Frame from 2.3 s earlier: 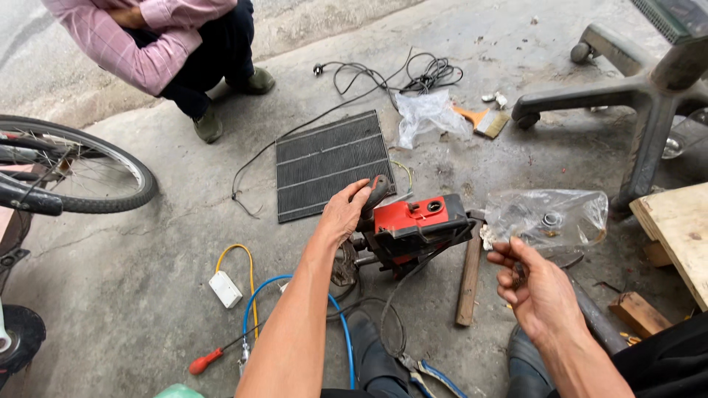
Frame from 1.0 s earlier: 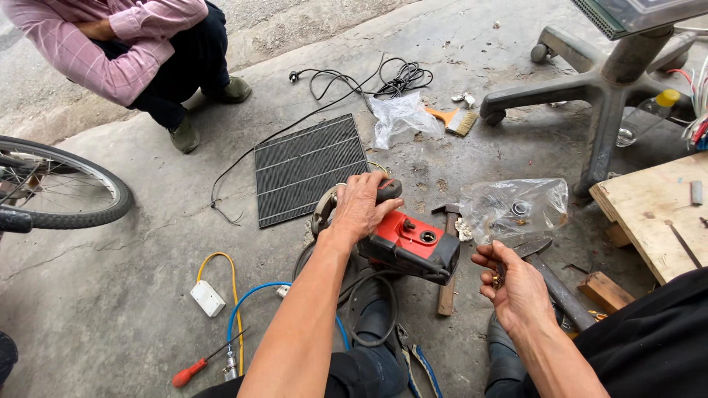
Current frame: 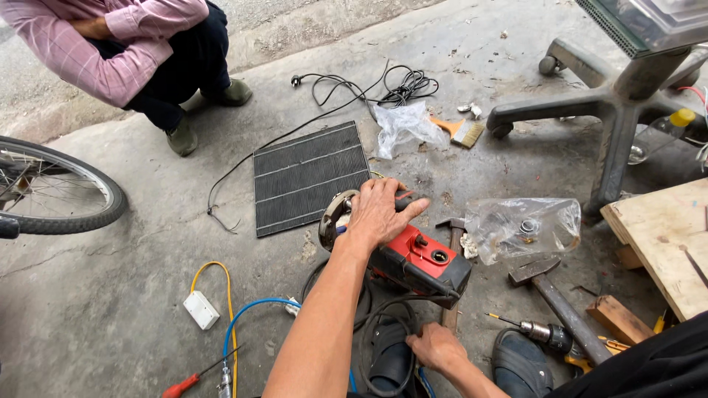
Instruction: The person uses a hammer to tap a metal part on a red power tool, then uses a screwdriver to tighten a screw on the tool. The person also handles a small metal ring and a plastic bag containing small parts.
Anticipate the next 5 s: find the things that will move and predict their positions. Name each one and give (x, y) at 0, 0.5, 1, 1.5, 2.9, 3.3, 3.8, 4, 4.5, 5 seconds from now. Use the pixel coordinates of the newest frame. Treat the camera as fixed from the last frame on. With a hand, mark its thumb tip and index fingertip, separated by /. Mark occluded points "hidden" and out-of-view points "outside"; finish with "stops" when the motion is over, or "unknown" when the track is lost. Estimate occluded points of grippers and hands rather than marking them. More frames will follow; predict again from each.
red and black power router: (404, 252) (404, 257) (408, 254) (409, 257) (402, 229) (404, 230) (403, 236) (413, 229) (413, 246) (412, 272)
carbon brush with spring: hidden hidden hidden (477, 267) (454, 230) (456, 229) (457, 226) (453, 224) (468, 249) (486, 269)
coiled dark power cord with white plug: (376, 337) (300, 280) stops
left hand: (425, 207)/(407, 199) (423, 205)/(406, 205) (430, 208)/(409, 205) (426, 215)/(414, 208) (407, 236)/(398, 232) (404, 251)/(398, 251) (417, 138)/(419, 155) (437, 192)/(431, 177) (433, 203)/(431, 198) (440, 227)/(425, 237)
right hand: (409, 341)/(423, 347) (339, 362)/(349, 364) (511, 289)/(500, 280) (473, 276)/(478, 267) (452, 235)/(459, 227) (457, 235)/(464, 228) (455, 231)/(465, 226) (451, 230)/(457, 228) (479, 254)/(466, 245) (494, 272)/(485, 260)

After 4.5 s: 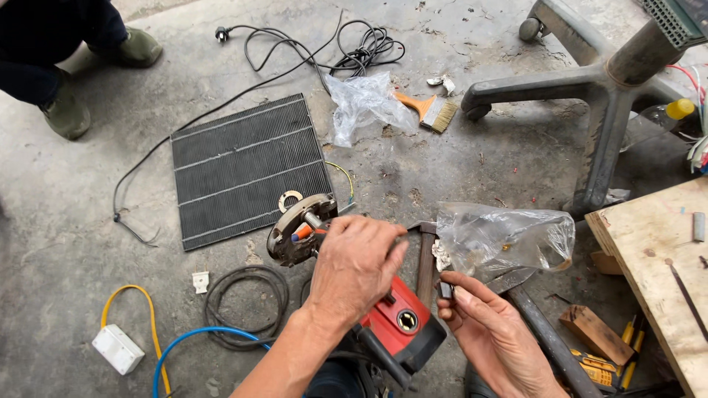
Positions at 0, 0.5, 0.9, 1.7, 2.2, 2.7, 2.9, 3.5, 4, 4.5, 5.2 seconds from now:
red and black power router: (382, 310) (381, 355) (376, 359) (362, 368) (366, 331) (354, 327) (354, 335) (363, 327) (361, 317) (366, 315) (365, 311)
carbon brush with spring: (446, 290) (469, 320) (466, 330) (445, 353) hidden hidden hidden hidden hidden hidden hidden
left hand: (407, 247)/(403, 238) (418, 287)/(397, 300) (414, 279)/(389, 300) (395, 289)/(383, 299) (389, 309)/(376, 276) (342, 264)/(343, 253) (337, 275)/(333, 263) (247, 291)/(287, 293) (290, 308)/(309, 301) (304, 297)/(312, 280) (298, 283)/(308, 290)
right hand: (460, 299)/(443, 282) (479, 326)/(467, 306) (484, 342)/(471, 322) (459, 336)/(441, 344) (416, 341)/(407, 338) (384, 325)/(405, 269) (351, 320)/(348, 262) (363, 318)/(349, 271) (356, 312)/(338, 262) stops

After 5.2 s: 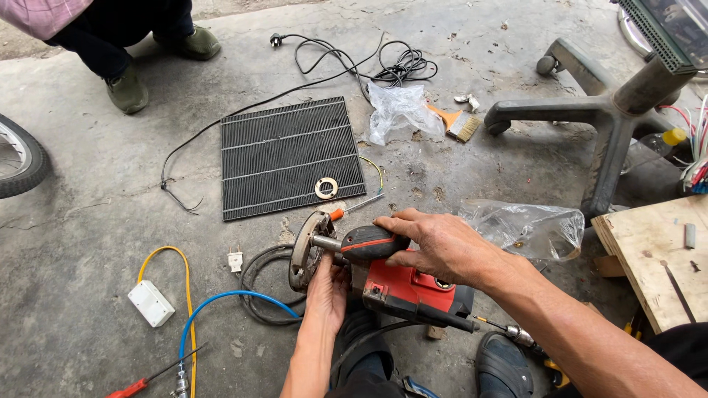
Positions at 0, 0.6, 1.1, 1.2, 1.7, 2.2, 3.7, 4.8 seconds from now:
red and black power router: (393, 279) (396, 281) (397, 281) (396, 281) (394, 282) (396, 282) (383, 291) (386, 298)
left hand: (329, 255)/(335, 264) (332, 254)/(336, 253) (331, 261)/(336, 256) (327, 264)/(334, 254) (322, 266)/(333, 256) (329, 259)/(339, 256) (325, 269)/(330, 261) (332, 272)/(329, 262)
right hand: (395, 265)/(377, 226) (396, 269)/(378, 227) (395, 269)/(379, 228) (394, 269)/(377, 227) (393, 270)/(376, 229) (396, 269)/(378, 228) (461, 282)/(452, 287) (459, 299)/(454, 292)

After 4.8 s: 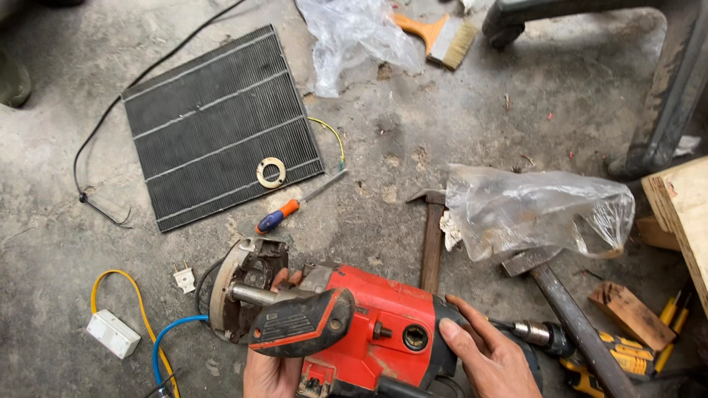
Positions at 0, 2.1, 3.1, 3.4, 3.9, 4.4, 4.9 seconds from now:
red and black power router: (354, 329) (351, 328) (355, 316) (357, 315) (356, 316) (352, 305) (356, 351)
carbon brush with spring: hidden (501, 332) (475, 346) (474, 347) (494, 355) (436, 303) hidden
left hand: (281, 307)/(284, 280) (272, 354)/(284, 334) (290, 298)/(291, 279) (288, 298)/(290, 277) (284, 295)/(289, 277) (287, 290)/(290, 281) (305, 289)/(303, 278)
right hand: (448, 327)/(445, 302) (495, 343)/(492, 317) (487, 372)/(482, 347) (488, 372)/(485, 349) (513, 365)/(500, 344) (445, 317)/(434, 287) (259, 314)/(253, 307)

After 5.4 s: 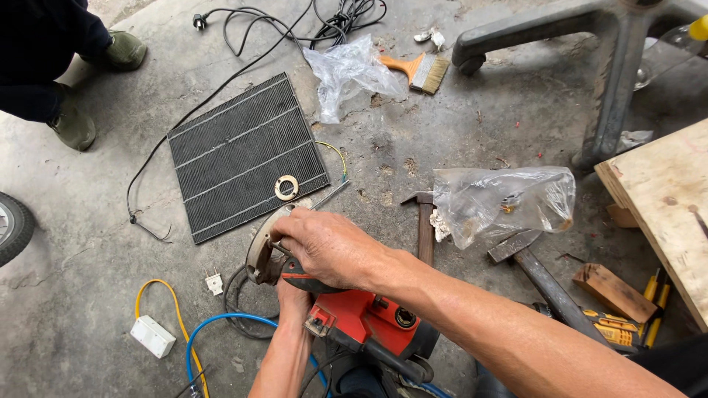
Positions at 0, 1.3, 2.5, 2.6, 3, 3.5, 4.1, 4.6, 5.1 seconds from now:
red and black power router: (354, 310) (375, 285) (382, 287) (382, 287) (380, 291) (376, 293) (376, 288) (374, 288) (351, 291)
carbon brush with spring: hidden (347, 188) (352, 190) (351, 190) (344, 196) (348, 192) (353, 185) (387, 225) (418, 263)
left hand: (311, 258)/(315, 253) (335, 239)/(334, 236) (339, 240)/(335, 229) (338, 246)/(339, 242) (336, 233)/(330, 215) (333, 247)/(330, 243) (329, 239)/(330, 245) (328, 246)/(325, 242) (315, 278)/(313, 272)
right hand: (285, 249)/(277, 251) (341, 197)/(319, 181) (348, 199)/(323, 179) (347, 200)/(323, 180) (340, 206)/(316, 185) (341, 201)/(319, 183) (346, 191)/(325, 179) (332, 205)/(315, 189) (428, 257)/(424, 246)

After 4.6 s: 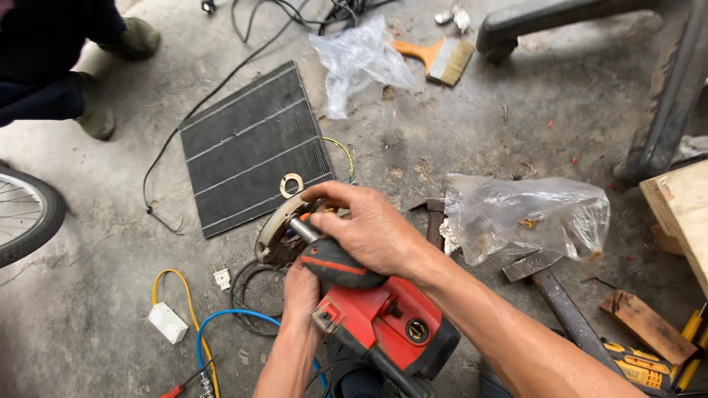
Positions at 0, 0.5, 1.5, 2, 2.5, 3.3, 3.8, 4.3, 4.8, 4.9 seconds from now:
red and black power router: (365, 304) (349, 297) (358, 277) (364, 284) (361, 285) (362, 290) (361, 292) stops
carbon brush with spring: (379, 242) (413, 281) (448, 336) (413, 331) (404, 327) (391, 322) (388, 327) stops
left hand: (325, 252)/(323, 246) (313, 282)/(312, 275) (306, 264)/(307, 267) (308, 273)/(305, 269) (310, 271)/(309, 266) (307, 271)/(305, 265) stops
right hand: (317, 222)/(300, 203) (423, 277)/(421, 263) (467, 356)/(460, 327) (418, 348)/(411, 330) (396, 339)/(397, 342) (400, 348)/(385, 313) (394, 342)/(391, 337) (402, 357)/(394, 336) (404, 361)/(387, 336) (398, 359)/(388, 334)

